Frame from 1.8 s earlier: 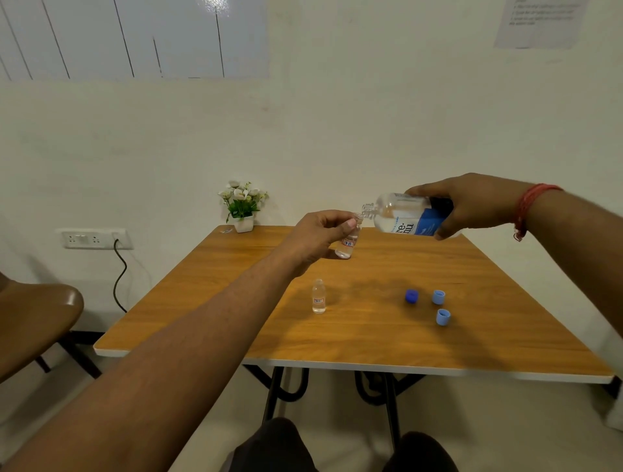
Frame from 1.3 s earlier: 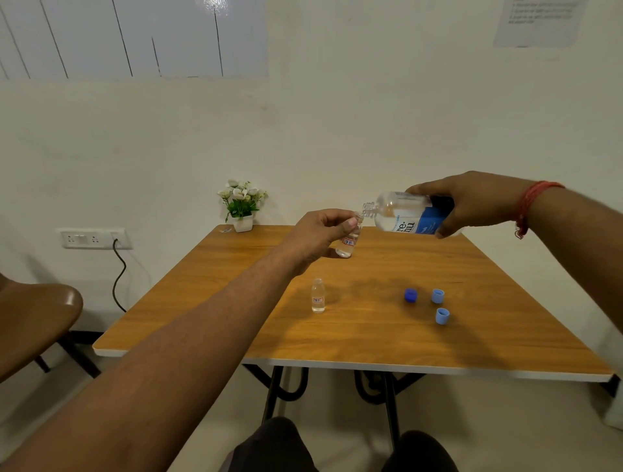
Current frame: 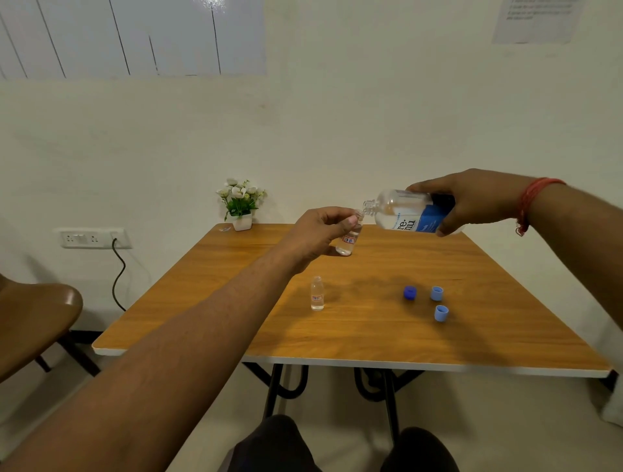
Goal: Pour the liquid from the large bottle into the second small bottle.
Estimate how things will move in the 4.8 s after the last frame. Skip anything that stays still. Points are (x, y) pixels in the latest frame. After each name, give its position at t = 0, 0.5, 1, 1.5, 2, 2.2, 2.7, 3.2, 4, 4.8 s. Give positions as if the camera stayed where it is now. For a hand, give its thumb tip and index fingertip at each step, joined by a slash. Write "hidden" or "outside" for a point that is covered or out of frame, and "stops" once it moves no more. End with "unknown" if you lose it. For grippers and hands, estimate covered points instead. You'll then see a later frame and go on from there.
large clear bottle with blue label: (409, 211) (411, 211) (412, 211) (411, 212) (412, 213) (414, 212) (413, 220) (407, 250) (377, 252) (364, 253)
small clear bottle: (349, 237) (350, 238) (351, 238) (351, 239) (352, 240) (353, 239) (355, 241) (364, 249) (363, 296) (363, 295)
left hand: (354, 218)/(360, 215) (356, 219)/(361, 216) (357, 220)/(363, 217) (356, 219)/(362, 217) (358, 220)/(363, 219) (360, 220)/(365, 218) (359, 224)/(365, 220) (366, 234)/(370, 228) (364, 288)/(366, 281) (362, 289)/(366, 278)
right hand: (437, 233)/(410, 186) (440, 232)/(412, 186) (440, 232)/(412, 186) (440, 232)/(412, 186) (440, 235)/(413, 189) (443, 233)/(415, 187) (439, 245)/(414, 197) (415, 279)/(406, 238) (369, 273)/(379, 246) (354, 275)/(365, 248)

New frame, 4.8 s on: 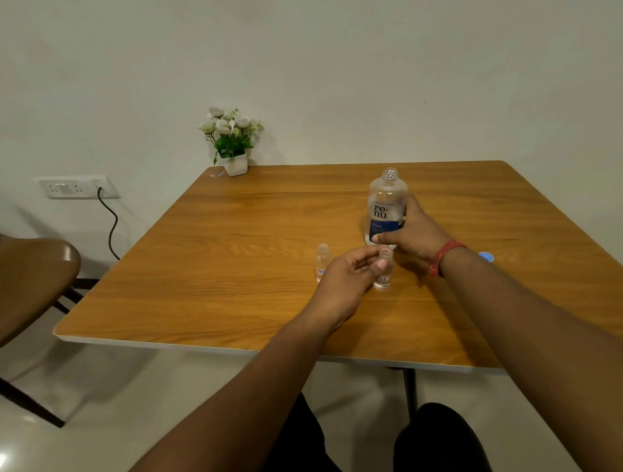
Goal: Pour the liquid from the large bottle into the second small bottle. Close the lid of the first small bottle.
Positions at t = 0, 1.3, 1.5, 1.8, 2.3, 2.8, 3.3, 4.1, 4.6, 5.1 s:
large clear bottle with blue label: (386, 210) (388, 223) stops
small clear bottle: (322, 263) (322, 263) (322, 263) (322, 263) (323, 266) (328, 270) (352, 227) (383, 126) (394, 128) (388, 130)
light blue bottle cap: (500, 309) (500, 309) (500, 309) (500, 309) (496, 297) (463, 286) (405, 187) outside (431, 10) (415, 18)
left hand: (383, 262)/(389, 247) (306, 270)/(307, 264) (307, 271)/(303, 256) (322, 260)/(316, 239) (326, 263)/(322, 246) (332, 266)/(332, 254) (355, 213)/(357, 203) (391, 82)/(399, 92) (403, 80)/(412, 90) (395, 90)/(403, 97)
right hand: (373, 239)/(389, 202) (428, 256)/(439, 224) (445, 261)/(452, 238) (487, 275)/(487, 260) (486, 289)/(485, 276) (450, 277)/(446, 255) (410, 149)/(388, 151) (402, 25)/(371, 14) (371, 9)/(395, 35) (394, 21)/(384, 33)

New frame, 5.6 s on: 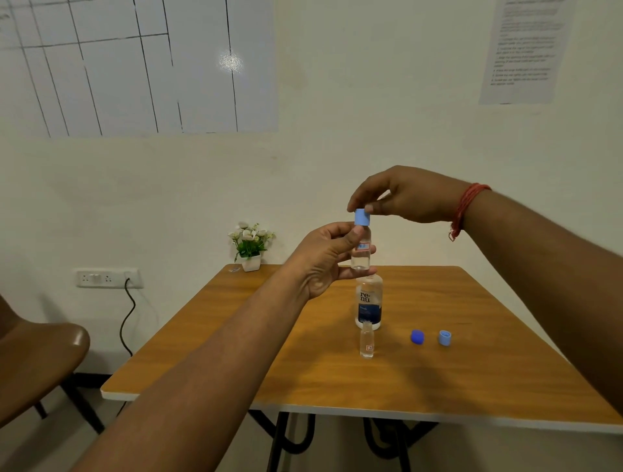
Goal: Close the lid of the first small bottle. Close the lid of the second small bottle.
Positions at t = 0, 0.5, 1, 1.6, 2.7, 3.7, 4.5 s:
small clear bottle: (361, 247) (363, 248) (364, 251) (360, 255) (318, 336) stops
light blue bottle cap: (362, 217) (364, 217) (364, 220) (361, 226) (319, 319) stops
left hand: (362, 230)/(366, 232) (364, 230)/(368, 232) (364, 233)/(368, 234) (362, 238)/(364, 238) (320, 332)/(324, 324) (282, 313)/(283, 306) (367, 338)/(357, 319)
right hand: (365, 206)/(348, 207) (364, 197)/(349, 197) (363, 210)/(355, 212) (358, 214)/(355, 218) (315, 316)/(317, 314) (350, 287)/(353, 275) (454, 334)/(451, 323)

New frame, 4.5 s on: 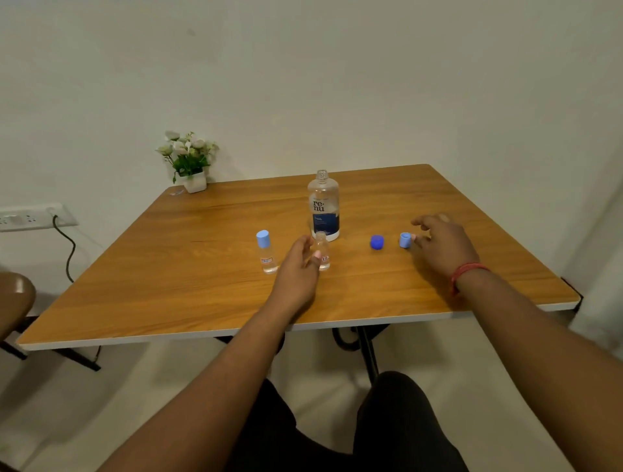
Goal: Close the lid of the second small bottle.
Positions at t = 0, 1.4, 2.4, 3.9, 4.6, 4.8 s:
small clear bottle: (322, 252) (302, 193) (301, 144) (306, 146) (303, 149) (306, 151)
light blue bottle cap: (406, 239) (319, 145) (284, 78) (292, 81) (288, 89) (294, 97)
left hand: (318, 250)/(309, 231) (297, 174)/(310, 170) (295, 112)/(314, 118) (301, 117)/(317, 118) (300, 121)/(315, 122) (302, 124)/(317, 125)
right hand: (415, 235)/(413, 224) (324, 139)/(315, 133) (297, 71)/(277, 64) (293, 54)/(281, 55) (305, 80)/(280, 76) (291, 82)/(298, 85)

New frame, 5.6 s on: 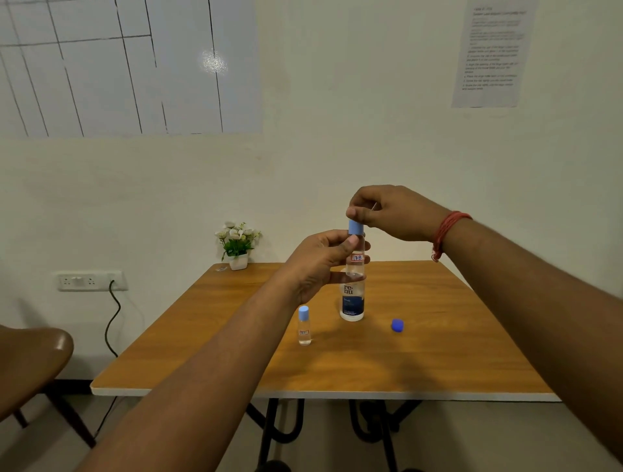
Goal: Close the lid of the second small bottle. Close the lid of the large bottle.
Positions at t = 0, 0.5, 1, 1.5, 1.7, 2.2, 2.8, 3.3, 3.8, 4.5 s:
large clear bottle with blue label: (352, 294) (352, 294) (352, 294) (352, 294) (352, 294) (352, 294) (352, 294) (352, 294) (352, 294) (355, 271)
small clear bottle: (355, 256) (355, 259) (357, 265) (355, 277) (352, 292) (348, 329) stops
light blue bottle cap: (355, 226) (354, 229) (357, 237) (354, 254) (351, 273) (348, 313) stops
left hand: (354, 238)/(362, 238) (355, 241)/(362, 239) (358, 250)/(364, 247) (356, 264)/(361, 259) (354, 283)/(359, 277) (350, 325)/(354, 317) (346, 328)/(350, 320) (338, 336)/(334, 323) (328, 277)/(325, 262) (360, 281)/(356, 266)
right hand: (347, 210)/(348, 210) (353, 220)/(341, 221) (355, 228)/(347, 229) (352, 244)/(345, 242) (350, 264)/(343, 261) (345, 308)/(340, 304) (347, 321)/(343, 306) (366, 312)/(368, 296) (388, 319)/(390, 307) (388, 321)/(386, 312)

